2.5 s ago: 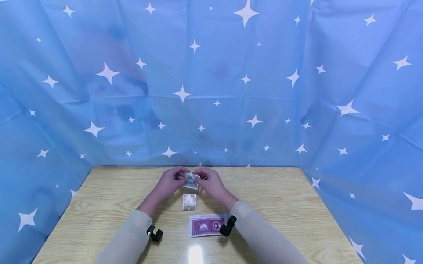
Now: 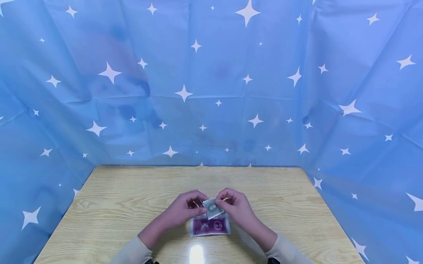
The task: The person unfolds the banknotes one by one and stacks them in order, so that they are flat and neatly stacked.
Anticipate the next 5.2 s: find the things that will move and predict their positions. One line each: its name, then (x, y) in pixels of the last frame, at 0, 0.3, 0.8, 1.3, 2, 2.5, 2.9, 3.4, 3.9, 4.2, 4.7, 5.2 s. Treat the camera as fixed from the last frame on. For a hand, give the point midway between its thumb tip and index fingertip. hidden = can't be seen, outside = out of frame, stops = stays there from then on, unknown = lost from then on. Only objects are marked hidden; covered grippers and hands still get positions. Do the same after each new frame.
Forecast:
green banknote: (212, 209) (212, 207) (210, 209) (208, 210) (210, 211) (211, 222) (211, 225) stops
left hand: (213, 208) (212, 208) (212, 209) (212, 207) (207, 206) (207, 217) (208, 220) (206, 221) (205, 222) (205, 221) (206, 220) (197, 206)
right hand: (221, 202) (222, 201) (223, 203) (223, 204) (226, 205) (225, 216) (225, 219) (224, 221) (225, 222) (225, 221) (225, 220) (224, 212)

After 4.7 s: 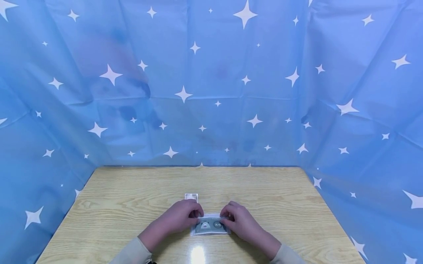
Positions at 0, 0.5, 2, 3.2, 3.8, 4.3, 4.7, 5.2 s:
tan banknote: (191, 197) (191, 197) (191, 202) (196, 196) (202, 199) stops
left hand: (206, 219) (197, 205) (194, 203) (201, 195) (207, 199) (207, 198) (205, 195) (207, 194)
right hand: (225, 220) (223, 212) (197, 202) (203, 191) (208, 193) (208, 193) (213, 195) (214, 196)

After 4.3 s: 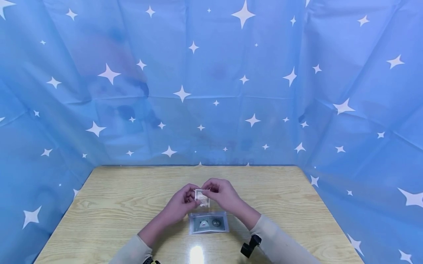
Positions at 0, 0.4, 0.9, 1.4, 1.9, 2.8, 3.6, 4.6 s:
tan banknote: (202, 198) (202, 196) (202, 199) (203, 199) (206, 201) (207, 201) (204, 203) (208, 210)
left hand: (206, 197) (203, 193) (206, 192) (207, 193) (208, 196) (208, 198) (208, 199) (205, 206)
right hand: (207, 192) (211, 194) (213, 194) (212, 195) (214, 196) (217, 195) (218, 196) (227, 204)

